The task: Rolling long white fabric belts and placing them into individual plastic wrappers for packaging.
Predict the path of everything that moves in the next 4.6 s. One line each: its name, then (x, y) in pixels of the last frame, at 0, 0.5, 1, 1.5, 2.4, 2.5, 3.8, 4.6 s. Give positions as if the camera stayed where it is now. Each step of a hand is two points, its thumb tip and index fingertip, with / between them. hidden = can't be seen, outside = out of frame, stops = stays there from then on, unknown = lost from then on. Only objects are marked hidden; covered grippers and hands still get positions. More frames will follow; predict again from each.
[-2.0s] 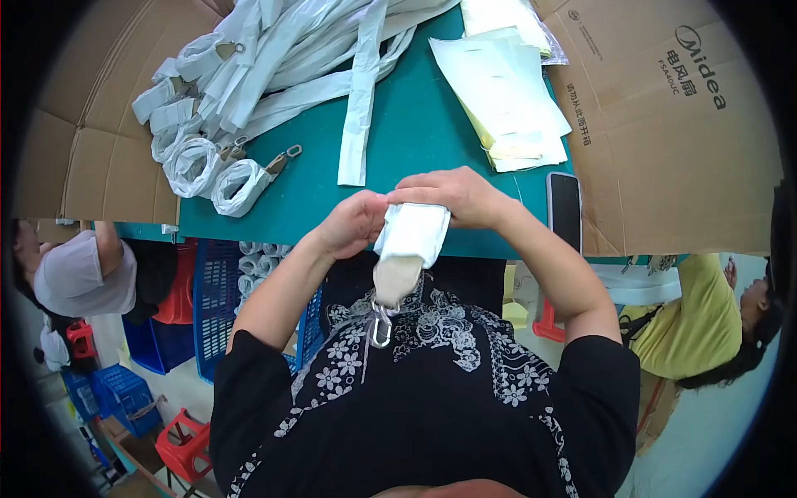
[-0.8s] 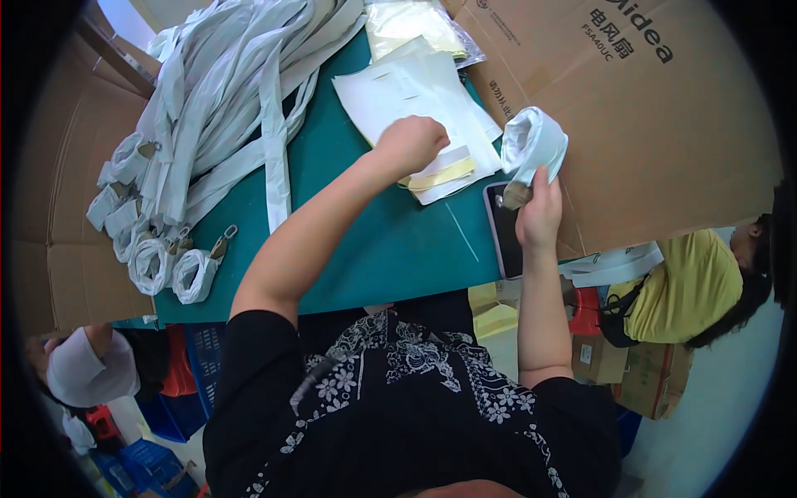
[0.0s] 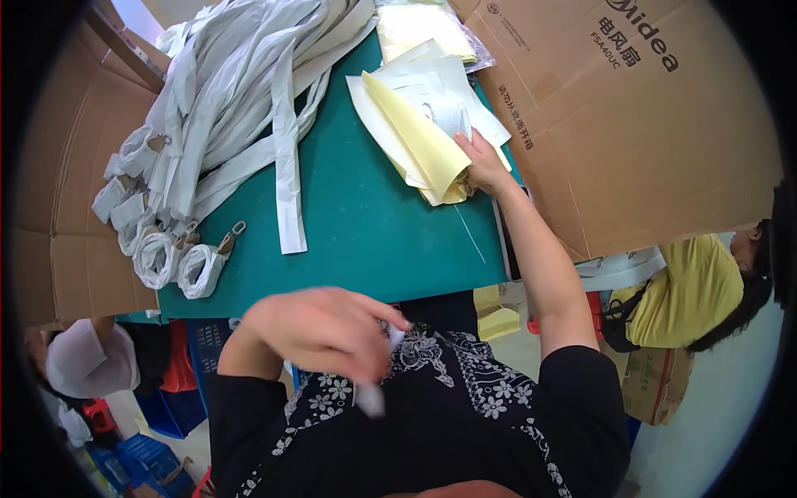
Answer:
white wrapped belt with metal clasp: (445, 115) (380, 193) (369, 197) (333, 214) (341, 251) (347, 260) (334, 265) (334, 333)
white adhesive strip: (377, 373) (354, 259) (355, 221) (369, 239) (354, 232) (356, 231) hidden hidden
left hand: (365, 377)/(366, 373) (389, 220)/(373, 216) (359, 218)/(337, 224) (358, 255)/(359, 209) (358, 256)/(351, 251) (360, 257)/(352, 252) (345, 277)/(352, 258) (345, 315)/(340, 295)
right hand: (457, 133)/(447, 129) (412, 214)/(404, 180) (388, 219)/(388, 202) (364, 252)/(371, 225) (367, 266)/(359, 241) (368, 268)/(359, 244) (358, 242)/(350, 255) (344, 292)/(342, 302)

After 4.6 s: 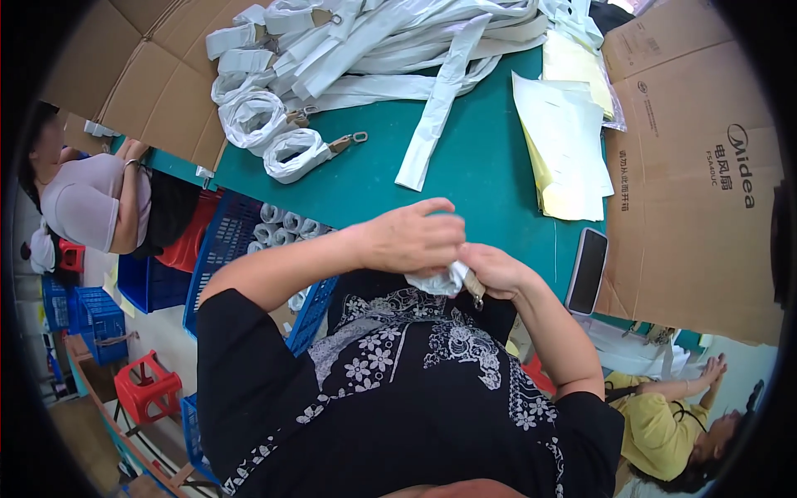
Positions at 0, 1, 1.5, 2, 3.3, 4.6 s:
white wrapped belt with metal clasp: (438, 276) (225, 73) (231, 77) stops
white wrapped belt with metal clasp: (440, 102) (440, 102) (456, 103) (469, 115) (461, 114) (460, 123)
left hand: (443, 266)/(456, 245) (240, 92)/(234, 85) (364, 116)/(360, 106) (449, 161)/(453, 168) (418, 196)/(416, 186) (397, 241)/(392, 233)
right hand: (450, 245)/(434, 255) (456, 141)/(461, 148) (447, 112)/(449, 115) (471, 91)/(459, 95) (464, 88)/(451, 86) (451, 116)/(447, 111)

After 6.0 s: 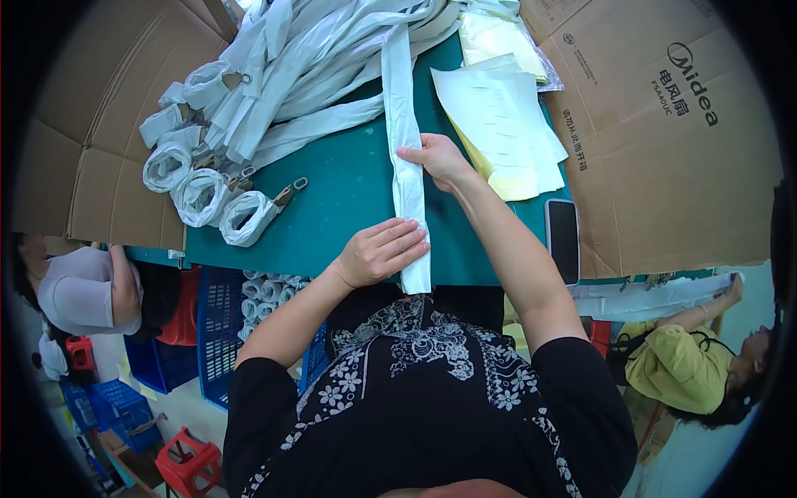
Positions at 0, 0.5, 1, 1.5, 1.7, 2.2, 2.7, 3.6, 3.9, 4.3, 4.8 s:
white wrapped belt with metal clasp: (405, 156) (407, 171) (406, 207) (411, 245) (408, 240) (410, 235) (412, 236) (426, 247) (421, 246) (414, 248) (434, 239)
left hand: (409, 252)/(426, 244) (408, 263)/(423, 254) (409, 212)/(415, 220) (422, 218)/(433, 226) (412, 199)/(422, 215) (380, 214)/(389, 224) (403, 269)/(411, 255) (414, 280)/(418, 256) (418, 280)/(422, 267) (414, 254)/(418, 258) (438, 232)/(442, 224)
right hand: (397, 150)/(395, 148) (400, 179)/(395, 177) (407, 178)/(397, 177) (423, 231)/(407, 224) (414, 231)/(404, 231) (420, 215)/(404, 223) (418, 239)/(401, 222) (427, 228)/(406, 229) (420, 233)/(405, 216) (414, 238)/(403, 207) (452, 200)/(424, 184)

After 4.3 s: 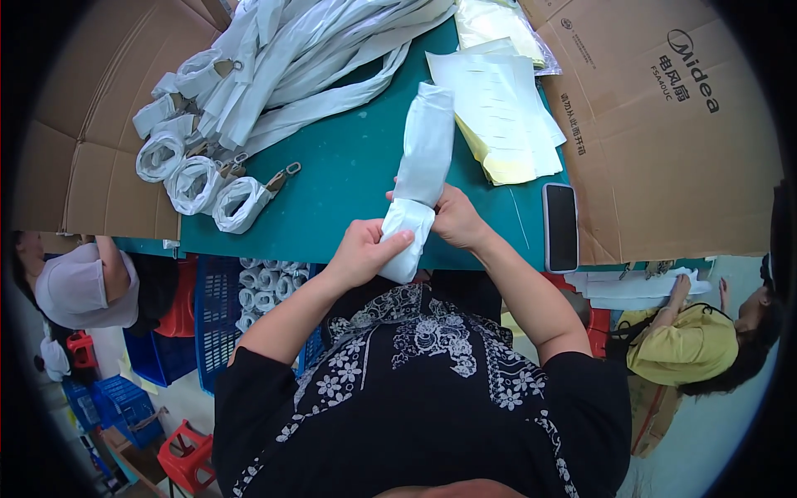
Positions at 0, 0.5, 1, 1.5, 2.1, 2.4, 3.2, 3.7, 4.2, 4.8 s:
white wrapped belt with metal clasp: (407, 230) (427, 220) (446, 188) (571, 148) (517, 103) (519, 110) (466, 138) (449, 166) (447, 152) (400, 181)
white adhesive strip: hidden hidden hidden hidden (503, 151) (506, 151) (403, 176) (437, 197) (436, 194) (400, 188)
left hand: (407, 236)/(411, 240) (431, 213)/(435, 205) (444, 194)/(452, 178) (492, 149)/(487, 149) (489, 160)/(483, 151) (492, 155)/(488, 147) (409, 151)/(416, 163) (448, 193)/(433, 204) (430, 197)/(425, 176) (405, 236)/(423, 181)
right hand: (406, 220)/(395, 188) (445, 181)/(415, 164) (454, 220)/(461, 193) (592, 163)/(572, 145) (535, 106)/(516, 103) (535, 113)/(517, 108) (484, 144)/(470, 143) (463, 202)/(464, 175) (444, 203)/(451, 188) (419, 233)/(432, 200)

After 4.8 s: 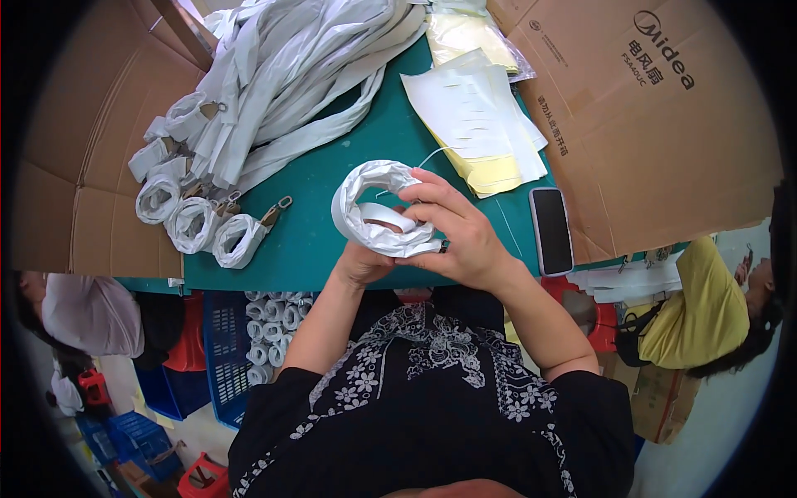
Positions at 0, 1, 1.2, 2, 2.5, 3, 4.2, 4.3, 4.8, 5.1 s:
white wrapped belt with metal clasp: (384, 209) (424, 252) (424, 270) (398, 251) (384, 264) (113, 136) (159, 164) stops
white adhesive strip: (384, 215) (416, 258) (412, 284) hidden hidden hidden hidden hidden hidden hidden
bunch of long white belts: (305, 75) (305, 75) (305, 75) (305, 75) (305, 75) (305, 75) (322, 66) (317, 64) (310, 66) (383, 78)
left hand: (393, 261)/(408, 205) (406, 253)/(420, 242) (400, 273)/(418, 265) (384, 259)/(386, 246) (377, 287)/(377, 227) (128, 141)/(123, 130) (286, 125)/(276, 93) (273, 120)/(263, 93) (275, 98)/(292, 75) (384, 50)/(378, 22)
right hand: (405, 256)/(414, 225) (426, 250)/(424, 243) (425, 269)/(415, 262) (404, 223)/(402, 238) (392, 257)/(390, 250) (392, 191)/(393, 176) (328, 98)/(316, 103) (312, 92)/(305, 98) (331, 52)/(307, 54) outside/(386, 15)

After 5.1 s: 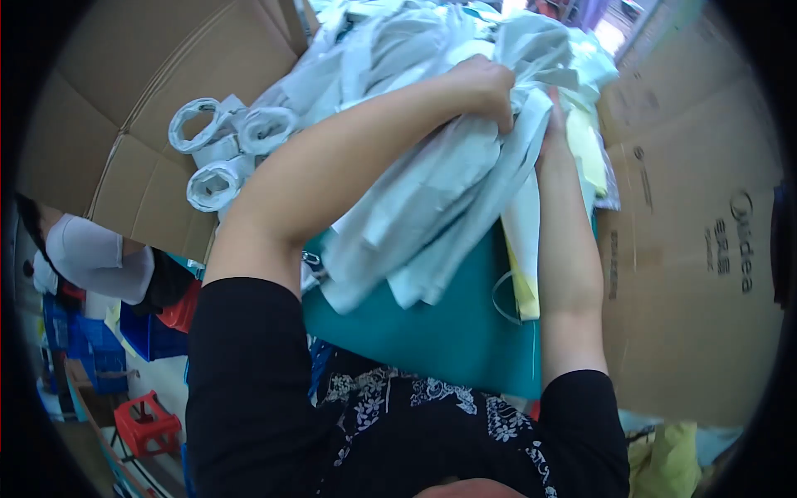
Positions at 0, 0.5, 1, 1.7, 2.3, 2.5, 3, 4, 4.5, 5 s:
bunch of long white belts: (479, 156) (495, 217) (445, 200) (423, 208) stops
long white wrapped belt: hidden (528, 246) (483, 263) (482, 299) (483, 304) (469, 295) (461, 319) (465, 224) (520, 233) (505, 268)
left hand: (497, 139)/(500, 99) (473, 269)/(456, 192) (402, 251)/(401, 225) (452, 328)/(453, 319) (457, 361)/(468, 363) (433, 336)/(421, 319) (429, 380)/(452, 376) (317, 387)/(327, 373) (482, 297)/(501, 279) (429, 352)/(433, 346)
right hand: (555, 89)/(508, 89) (513, 220)/(503, 224) (497, 239)/(502, 237) (506, 270)/(496, 267) (519, 264)/(493, 262) (507, 258)/(481, 246) (491, 254)/(478, 246) (578, 82)/(564, 81) (531, 238)/(514, 265) (506, 264)/(487, 255)

